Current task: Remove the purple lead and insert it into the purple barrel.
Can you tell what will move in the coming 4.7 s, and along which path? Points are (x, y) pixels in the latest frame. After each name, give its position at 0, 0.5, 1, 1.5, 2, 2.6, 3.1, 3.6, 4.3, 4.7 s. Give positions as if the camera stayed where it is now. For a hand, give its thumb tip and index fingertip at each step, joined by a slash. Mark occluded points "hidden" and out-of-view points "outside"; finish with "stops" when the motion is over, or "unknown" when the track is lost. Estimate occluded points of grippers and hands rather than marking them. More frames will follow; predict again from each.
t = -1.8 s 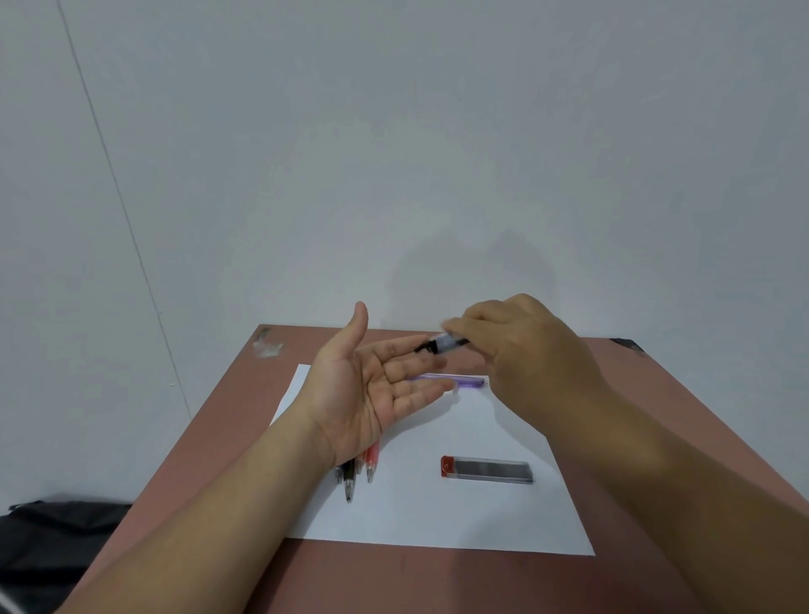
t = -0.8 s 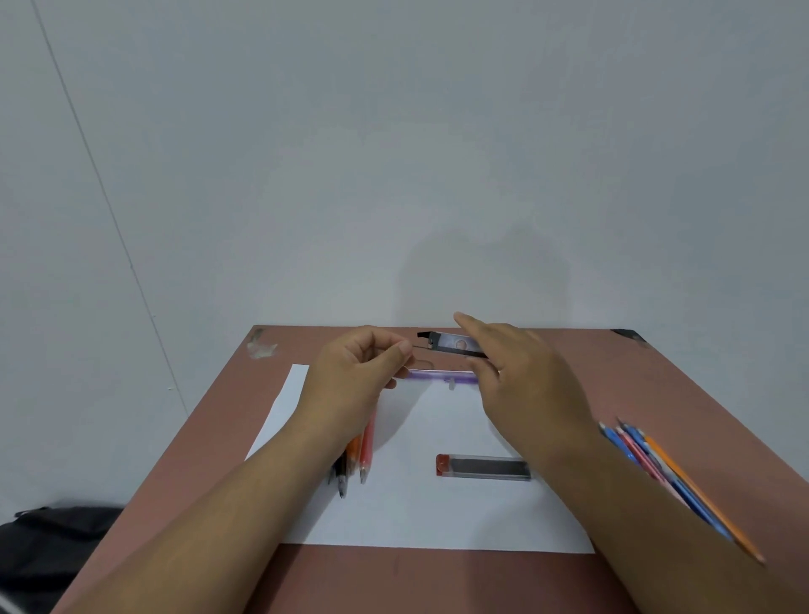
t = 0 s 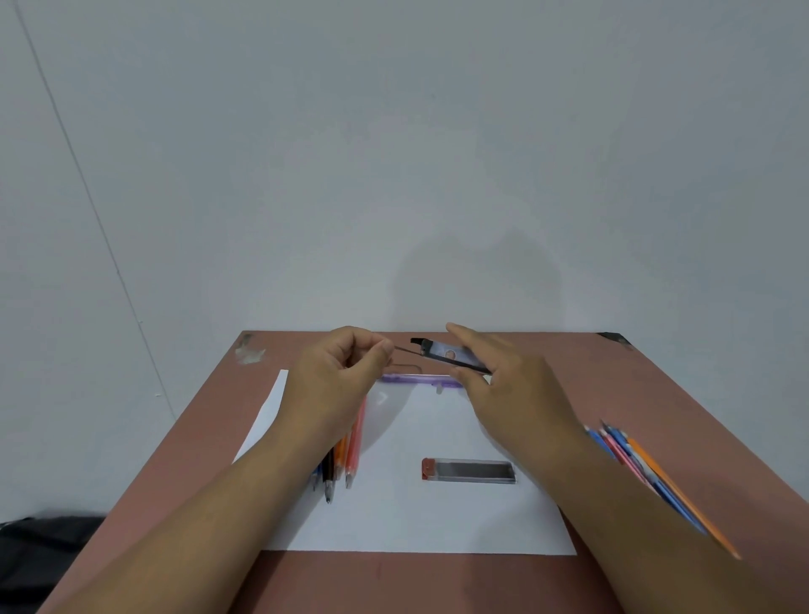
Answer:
clear lead case with black cap: (453, 354) (470, 347) (466, 345) (457, 358) (423, 423) (430, 426) stops
purple mechanical pencil: (420, 379) (420, 379) (420, 379) (420, 379) (420, 379) (420, 379) (420, 379) (428, 371) (404, 334) (413, 341)
thin pencil lead: (407, 351) (387, 329) (383, 330) (384, 329) (398, 344) (424, 367) (490, 326) (485, 327) (441, 340) (441, 346)
left hand: (383, 342)/(389, 352) (349, 325)/(357, 332) (348, 327)/(356, 336) (345, 325)/(355, 333) (366, 334)/(372, 343) (409, 363)/(421, 368) (427, 357)/(428, 360) (403, 367)/(411, 374) (402, 344)/(406, 334) (407, 348)/(414, 334)
right hand: (461, 362)/(452, 317) (471, 361)/(459, 343) (446, 361)/(470, 309) (441, 368)/(454, 309) (427, 420)/(397, 391) (445, 372)/(439, 380) (492, 336)/(488, 345) (492, 336)/(487, 345) (466, 349)/(462, 339) (462, 354)/(457, 338)

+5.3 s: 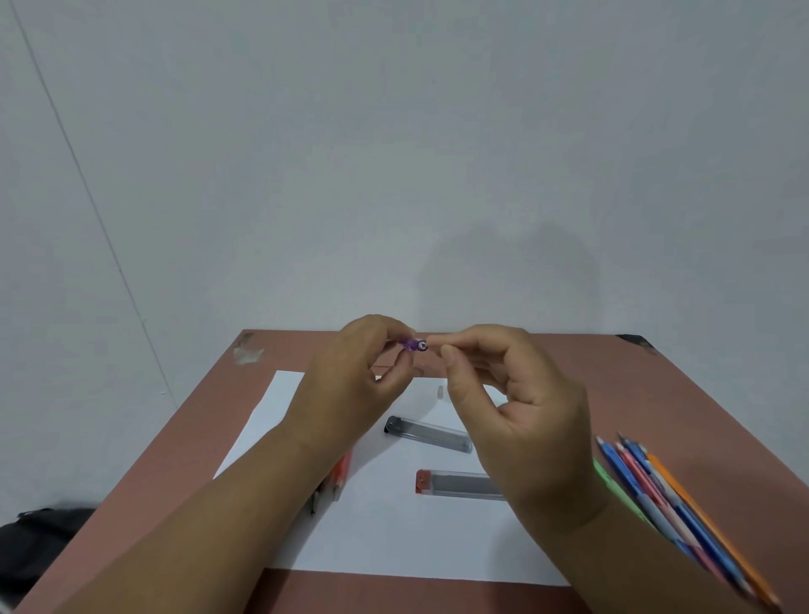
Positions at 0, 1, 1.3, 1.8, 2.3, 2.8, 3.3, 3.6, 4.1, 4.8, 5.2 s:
purple mechanical pencil: (412, 344) (414, 345) (410, 343) (414, 336) (416, 329) (404, 340) (407, 338) (411, 340) (431, 347) (539, 355) (537, 356)
thin pencil lead: (434, 351) (436, 346) (436, 328) (437, 304) hidden hidden hidden hidden hidden hidden hidden
small clear cap of the purple pencil: (440, 392) (440, 392) (440, 392) (440, 392) (449, 361) (461, 321) (452, 331) (455, 333) (485, 328) (601, 327) (599, 329)
left hand: (406, 349)/(409, 338) (413, 352)/(414, 341) (408, 351)/(411, 340) (409, 351)/(412, 340) (411, 354)/(412, 342) (397, 350)/(402, 336) (392, 344)/(399, 336) (392, 344)/(395, 336) (416, 352)/(415, 349) (433, 321)/(486, 392) (430, 328)/(488, 393)
right hand: (457, 356)/(450, 341) (452, 355)/(450, 337) (455, 351)/(454, 329) (448, 378)/(438, 353) (448, 386)/(430, 384) (486, 327)/(474, 315) (478, 332)/(461, 324) (472, 335)/(460, 324) (468, 330)/(448, 326) (593, 316)/(575, 337) (592, 320)/(575, 343)

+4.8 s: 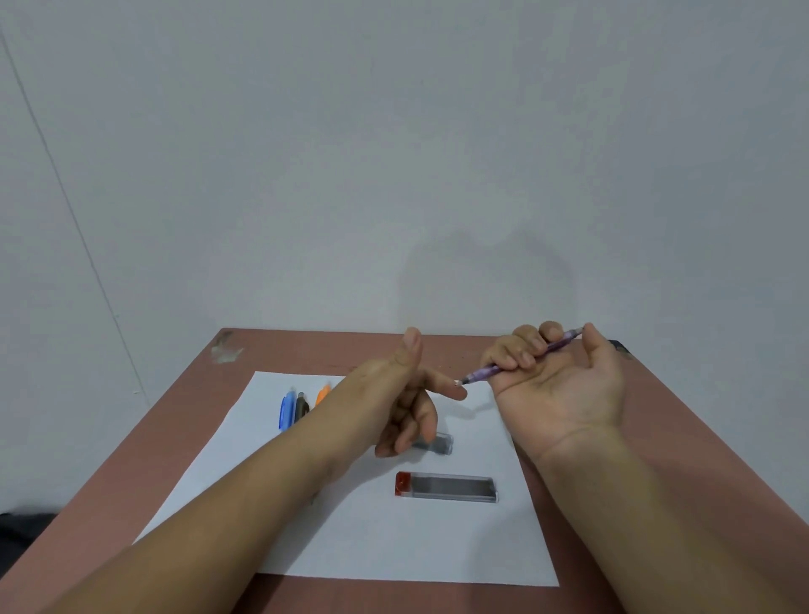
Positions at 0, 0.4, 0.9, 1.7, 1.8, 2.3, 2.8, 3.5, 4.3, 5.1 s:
left hand: (416, 322)/(466, 394) (412, 329)/(468, 395) (409, 330)/(465, 397) (404, 330)/(459, 399) (404, 330)/(460, 400) (406, 328)/(459, 399) (406, 332)/(460, 401) (401, 327)/(460, 384) (399, 325)/(452, 380) (432, 394)/(432, 369)

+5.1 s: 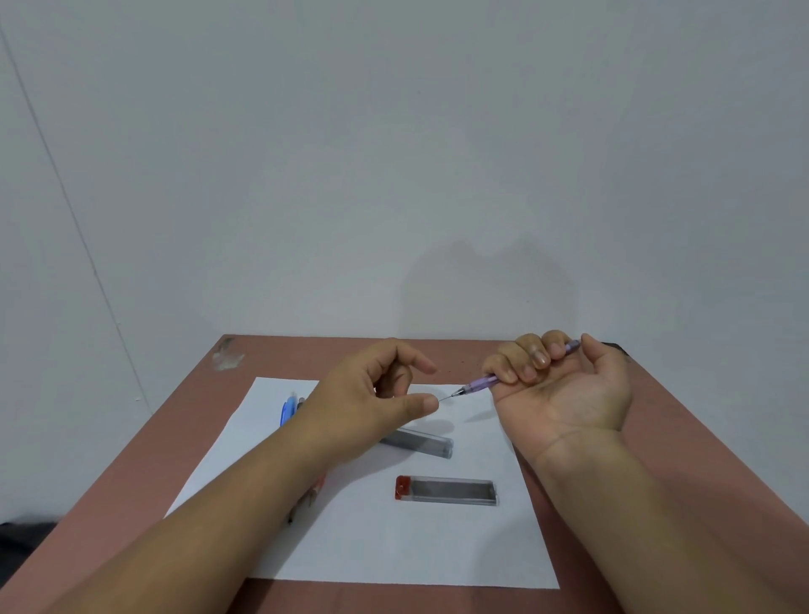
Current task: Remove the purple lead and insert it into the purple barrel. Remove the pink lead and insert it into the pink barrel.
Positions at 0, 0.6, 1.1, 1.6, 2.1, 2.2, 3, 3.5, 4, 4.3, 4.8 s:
purple mechanical pencil: (516, 370) (510, 371) (486, 331) (569, 327) (674, 493) (667, 496) (698, 536) stops
pink mechanical pencil: hidden hidden hidden (329, 440) (329, 440) (329, 440) (329, 440) (334, 480) (387, 366) (354, 365) (338, 365)
small clear cap of the purple pencil: (578, 343) (571, 345) (525, 288) (535, 251) (630, 461) (621, 461) (627, 457) stops
small clear cap of the pink pencil: hidden hidden hidden (342, 395) (342, 395) (342, 395) (342, 395) (365, 381) (392, 364) (409, 354) (410, 367)
left hand: (432, 398)/(431, 373) (439, 397)/(434, 374) (436, 383)/(425, 365) (541, 458)/(528, 415) outside/(676, 546) outside/(667, 541) (284, 560)/(256, 440) (298, 465)/(272, 431) (376, 355)/(367, 335) (331, 374)/(344, 373) (324, 372)/(335, 374)
right hand: (571, 336)/(560, 356) (564, 335)/(550, 358) (483, 330)/(460, 317) (557, 312)/(542, 316) (697, 502)/(671, 490) (683, 501)/(665, 506) (370, 429)/(327, 423) (342, 443)/(331, 446) (417, 365)/(386, 355) (392, 363)/(388, 349) (421, 368)/(403, 366)

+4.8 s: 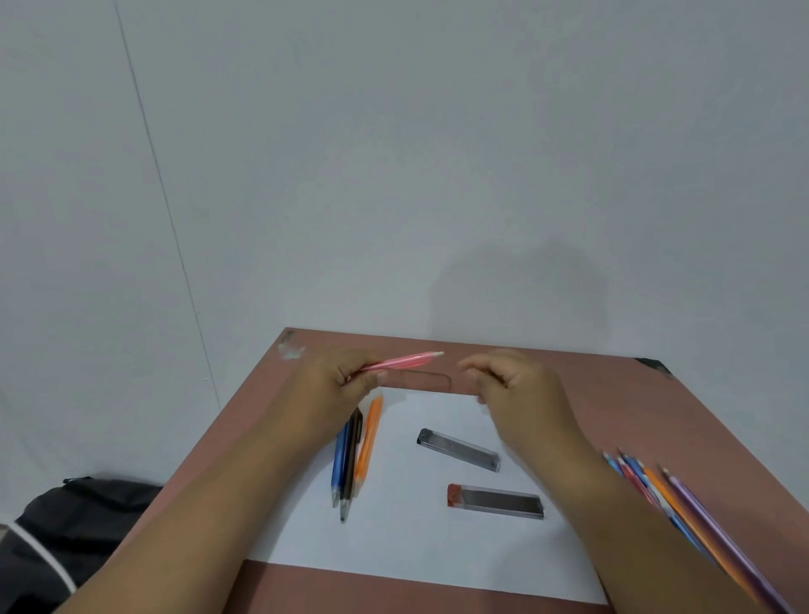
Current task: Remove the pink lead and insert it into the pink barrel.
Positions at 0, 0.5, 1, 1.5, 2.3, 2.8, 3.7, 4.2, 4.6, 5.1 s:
clear lead case with black cap: (459, 449) (459, 449) (459, 449) (459, 449) (459, 449) (459, 449) (459, 449) (459, 449) (459, 449) (437, 415)
pink mechanical pencil: (398, 363) (391, 368) (392, 370) (397, 374) (398, 377) (401, 380) (448, 389) (441, 400) (434, 404) (434, 404)
small clear cap of the pink pencil: (460, 370) (451, 408) (454, 410) stops
tiny white pencil eraser: (439, 353) (434, 358) (435, 359) (439, 365) (456, 391) (461, 429) stops
left hand: (387, 369)/(394, 372) (381, 375)/(391, 374) (382, 375)/(394, 373) (385, 379)/(398, 374) (385, 380)/(398, 373) (387, 382)/(401, 369) (395, 381)/(398, 361) (397, 385)/(401, 374) (395, 381)/(402, 374) (416, 407)/(428, 386)
right hand: (472, 371)/(456, 369) (460, 407)/(449, 409) (455, 408)/(448, 414) (454, 381)/(448, 373) (469, 383)/(466, 393) (476, 418)/(478, 428) (497, 373)/(488, 387) (487, 389)/(480, 412) (442, 440)/(455, 429) (430, 422)/(441, 417)

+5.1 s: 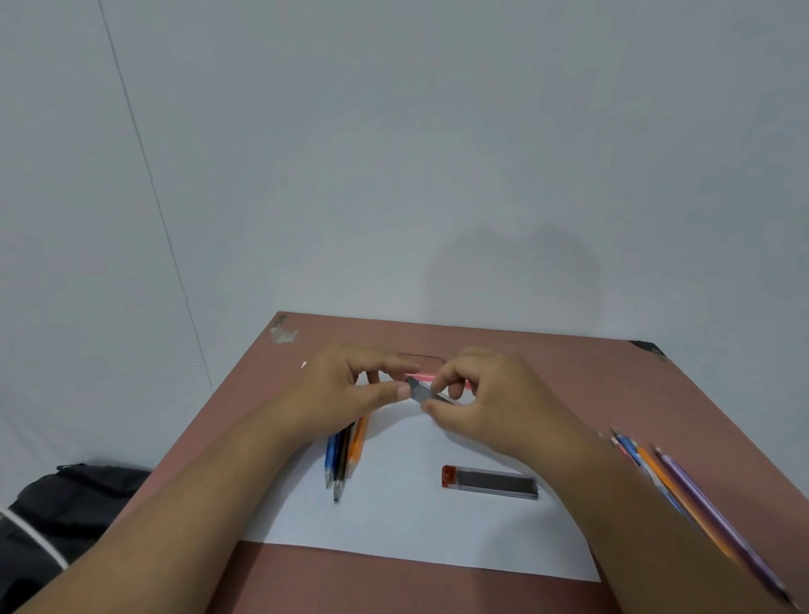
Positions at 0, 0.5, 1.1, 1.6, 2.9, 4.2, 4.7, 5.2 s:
clear lead case with black cap: (431, 396) (417, 373) (441, 369) (439, 358) (442, 347) (435, 355) (439, 360) (438, 352)
left hand: (410, 388)/(423, 367) (389, 347)/(411, 353) (400, 347)/(413, 345) (413, 369)/(427, 357) (374, 309)/(429, 357) (358, 299)/(435, 359) stops
right hand: (424, 403)/(435, 398) (421, 386)/(425, 380) (434, 380)/(419, 358) (466, 370)/(431, 341) (477, 351)/(442, 278) (479, 362)/(429, 321) (476, 358)/(428, 321) (474, 352)/(432, 312)

